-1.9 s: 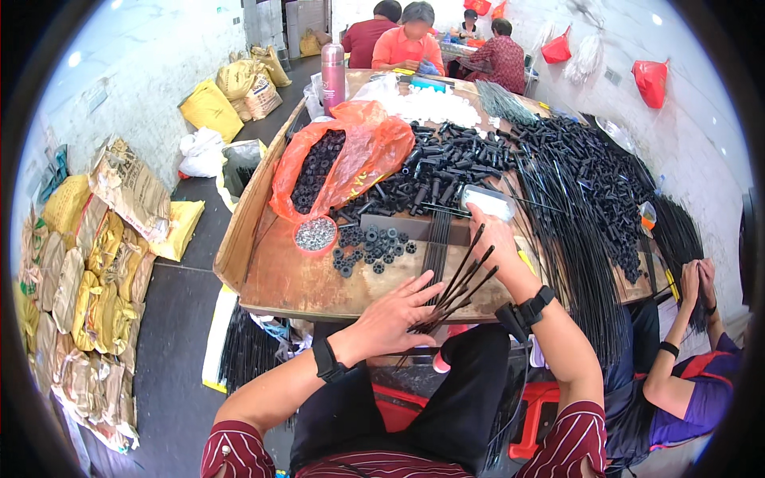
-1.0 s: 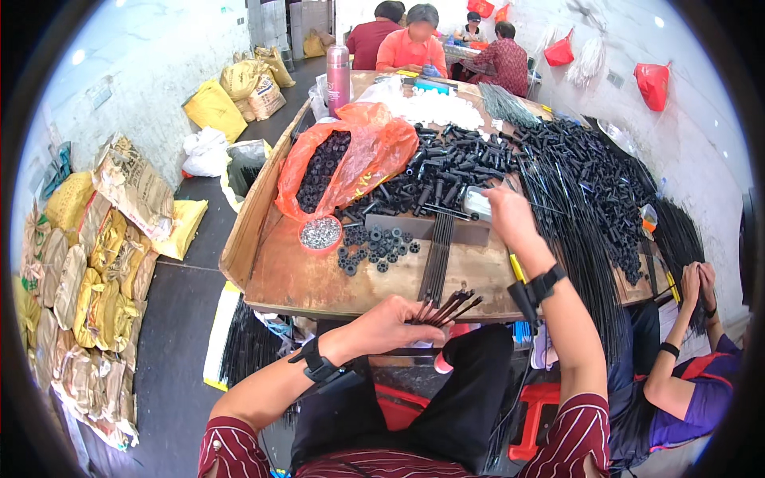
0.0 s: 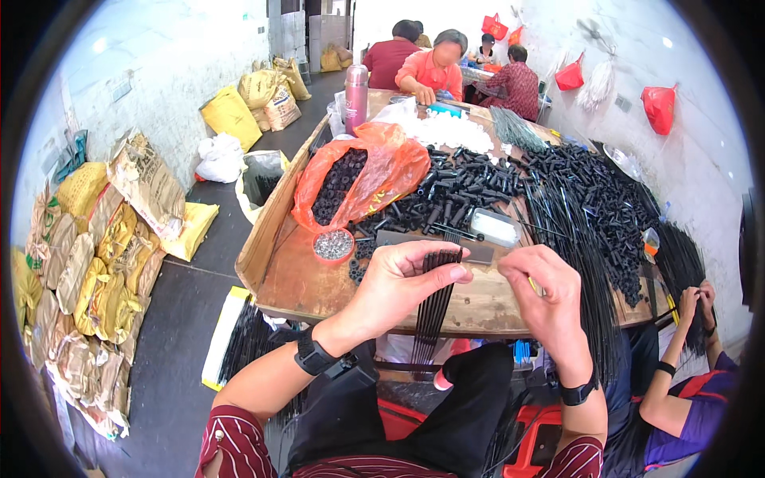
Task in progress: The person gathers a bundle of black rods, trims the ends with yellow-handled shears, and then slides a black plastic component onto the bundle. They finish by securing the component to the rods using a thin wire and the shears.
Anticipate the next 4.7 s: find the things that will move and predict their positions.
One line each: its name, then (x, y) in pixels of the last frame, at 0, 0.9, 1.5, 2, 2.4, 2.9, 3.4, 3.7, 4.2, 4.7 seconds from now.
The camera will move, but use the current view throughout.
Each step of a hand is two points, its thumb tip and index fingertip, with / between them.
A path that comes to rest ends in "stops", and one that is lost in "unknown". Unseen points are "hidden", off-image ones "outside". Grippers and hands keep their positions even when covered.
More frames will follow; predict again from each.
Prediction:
bundle of black rods: (433, 301) (435, 305) (436, 306) (438, 308) (437, 307) (439, 306) (441, 310) (436, 313) (424, 298) (380, 235)
thin metal wire: hidden (483, 259) (483, 257) (484, 258) (478, 259) (471, 258) (462, 258) (455, 256) hidden hidden
left hand: (456, 272)/(464, 257) (460, 273)/(468, 254) (462, 274)/(473, 257) (467, 278)/(477, 259) (466, 279)/(476, 263) (463, 283)/(474, 272) (470, 290)/(480, 288) (447, 326)/(455, 323) (427, 323)/(436, 325) (355, 153)/(369, 163)
right hand: (511, 268)/(508, 259) (513, 271)/(510, 261) (523, 271)/(513, 256) (523, 271)/(513, 256) (520, 275)/(509, 260) (516, 271)/(505, 259) (503, 269)/(501, 253) (500, 258)/(498, 238) (456, 258)/(438, 239) (439, 320)/(430, 322)

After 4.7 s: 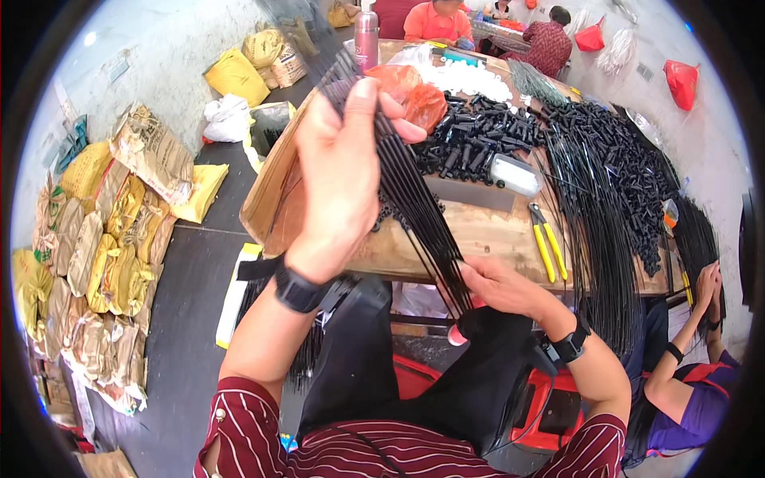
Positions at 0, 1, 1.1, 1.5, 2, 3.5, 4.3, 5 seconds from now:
bundle of black rods: (394, 173) (441, 367) (452, 363) (587, 273) (571, 222) (453, 278) (460, 283) (458, 305)
left hand: (364, 81)/(381, 92) (437, 375)/(409, 371) (443, 365)/(414, 364) (561, 289)/(531, 287) (561, 274)/(548, 285) (427, 235)/(456, 245) (493, 253)/(496, 242) (439, 264)/(432, 256)
right hand: (458, 270)/(448, 272) (458, 387)/(459, 382) (483, 355)/(471, 367) (650, 230)/(609, 240) (591, 197)/(583, 188) (449, 263)/(439, 252) (474, 270)/(439, 273) (452, 262)/(440, 272)

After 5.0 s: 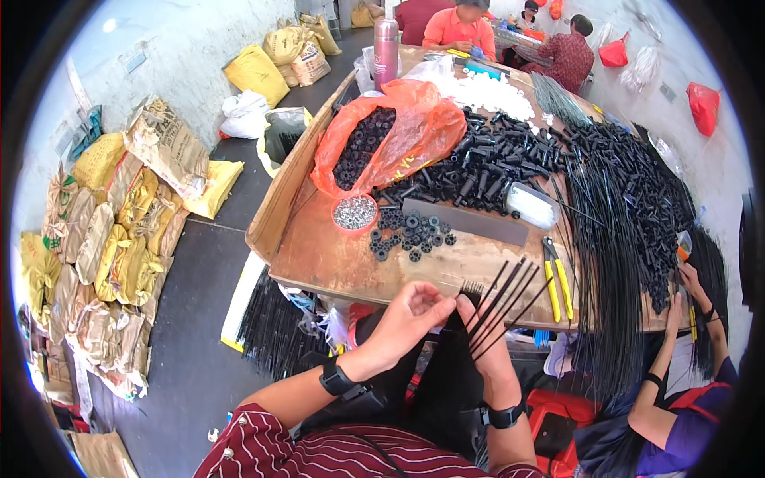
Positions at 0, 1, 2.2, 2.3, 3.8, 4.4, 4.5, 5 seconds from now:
bundle of black rods: (460, 341) (447, 340) (440, 349) (441, 350) (458, 372) (486, 356) stops
thin metal wire: hidden (459, 295) hidden hidden (486, 305) (504, 317) stops
long black plastic sleeve: hidden hidden (467, 205) (465, 214) (473, 256) (473, 256) (473, 256) (471, 268)
left hand: (445, 300)/(439, 289) (456, 330)/(462, 339) (457, 331)/(462, 341) (456, 330)/(462, 341) (477, 339)/(477, 343) (443, 286)/(472, 252) (449, 281)/(473, 252) (458, 281)/(472, 261)
right hand: (458, 297)/(446, 305) (480, 195)/(466, 185) (470, 217)/(474, 209) (469, 225)/(475, 216) (471, 316)/(460, 311) (496, 323)/(486, 324) stops

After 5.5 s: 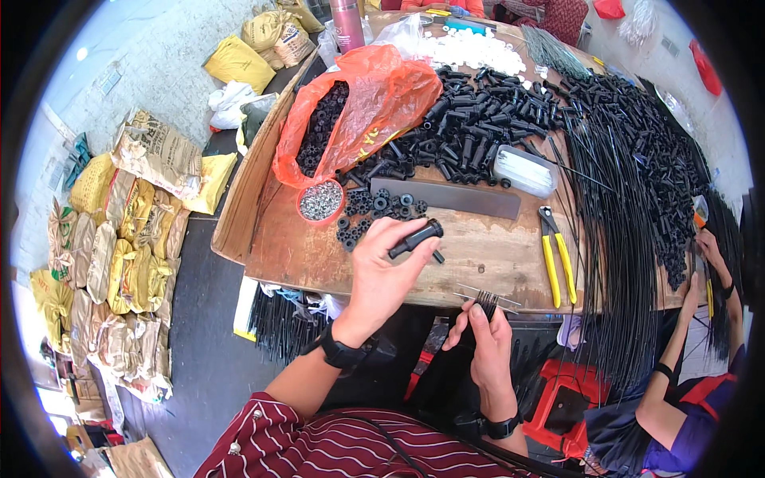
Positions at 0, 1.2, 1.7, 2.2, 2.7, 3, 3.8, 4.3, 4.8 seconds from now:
bundle of black rods: (464, 349) (448, 352) (414, 360) stops
thin metal wire: (485, 304) (467, 296) (429, 297) stops
long black plastic sleeve: (415, 239) (400, 256) (352, 266) (357, 273) (356, 272) (349, 272) (360, 271) stops
short black plastic cap: (438, 256) (437, 251) (402, 273) (407, 281) (405, 281) (398, 281) (407, 281) (403, 284) (403, 288)
left hand: (434, 247)/(427, 226) (432, 256)/(436, 236) (393, 272)/(400, 253) (401, 280)/(413, 260) (394, 280)/(409, 260) (390, 281)/(402, 261) (406, 285)/(404, 265) stops
right hand: (476, 308)/(465, 308) (457, 305)/(444, 306) (413, 311)/(406, 306) (416, 316)/(412, 309) stops

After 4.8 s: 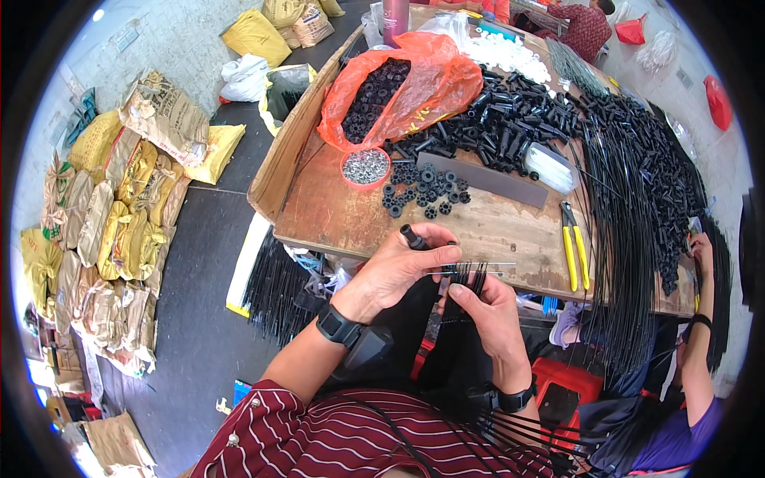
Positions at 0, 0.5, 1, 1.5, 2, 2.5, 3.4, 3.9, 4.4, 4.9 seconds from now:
bundle of black rods: (455, 330) (452, 327) (456, 330) (458, 328) (461, 318) (451, 297) (461, 324) (438, 326) stops
thin metal wire: (471, 274) (470, 272) (473, 275) (477, 273) (481, 259) (475, 257) (464, 254) (447, 260) (432, 265) (432, 266)
long black plastic sleeve: (414, 238) (397, 259) (397, 262) (407, 263) (415, 250) (415, 251) (415, 240) (419, 235) (437, 234) (436, 233)
short black plastic cap: (451, 256) (450, 255) (455, 256) (462, 254) (464, 237) (469, 241) (479, 247) hidden hidden hidden
left hand: (455, 254)/(452, 240) (438, 261)/(441, 258) (434, 268)/(445, 254) (447, 278)/(451, 253) (457, 254)/(458, 236) (456, 248)/(466, 234) (456, 256)/(470, 245) (438, 211)/(466, 226) (435, 230)/(452, 221) (441, 239)/(455, 215)
right hand: (453, 289)/(447, 282) (454, 285)/(446, 277) (457, 286)/(452, 281) (455, 284)/(450, 277) (465, 268)/(460, 257) (462, 266)/(457, 254) (481, 276)/(461, 266) (442, 286)/(424, 280) (449, 282)/(431, 275) (449, 281)/(430, 274)

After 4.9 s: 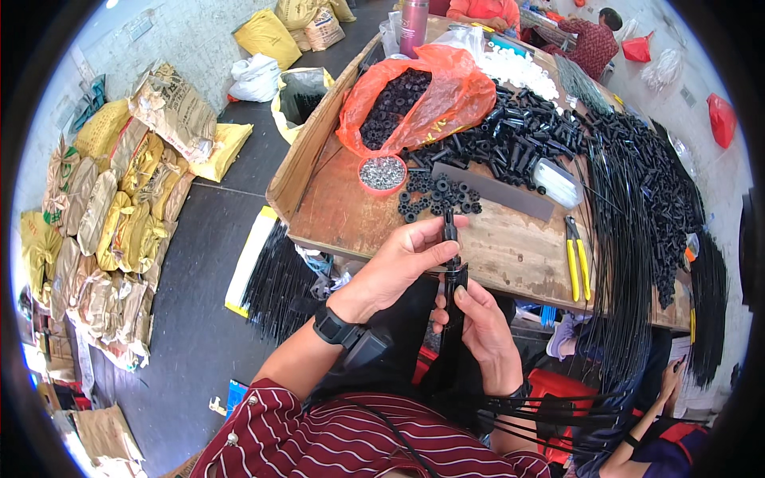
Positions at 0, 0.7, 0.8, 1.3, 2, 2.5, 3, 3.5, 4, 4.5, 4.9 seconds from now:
bundle of black rods: (453, 329) (456, 328) (456, 328) (457, 331) (458, 332) (458, 332) (459, 333) (472, 297) (449, 297) (445, 297) (441, 292)
long black plastic sleeve: (451, 240) (458, 242) (457, 242) (458, 245) (461, 248) (461, 249) (468, 245) (478, 232) (486, 220) (478, 222) (469, 208)
left hand: (457, 246)/(469, 224) (463, 256)/(474, 231) (462, 259)/(473, 233) (458, 283)/(467, 254) (460, 285)/(467, 255) (464, 289)/(468, 260) (459, 269)/(475, 255) (469, 356)/(469, 259) (481, 251)/(476, 237) (467, 243)/(482, 244) (465, 228)/(476, 233)
right hand: (460, 287)/(442, 280) (467, 290)/(446, 279) (466, 291)/(447, 280) (469, 288)/(451, 282) (469, 291)/(452, 285) (467, 291)/(450, 288) (473, 285)/(458, 274) (492, 258)/(489, 243) (470, 265)/(477, 248) (463, 266)/(460, 260) (462, 257)/(454, 253)

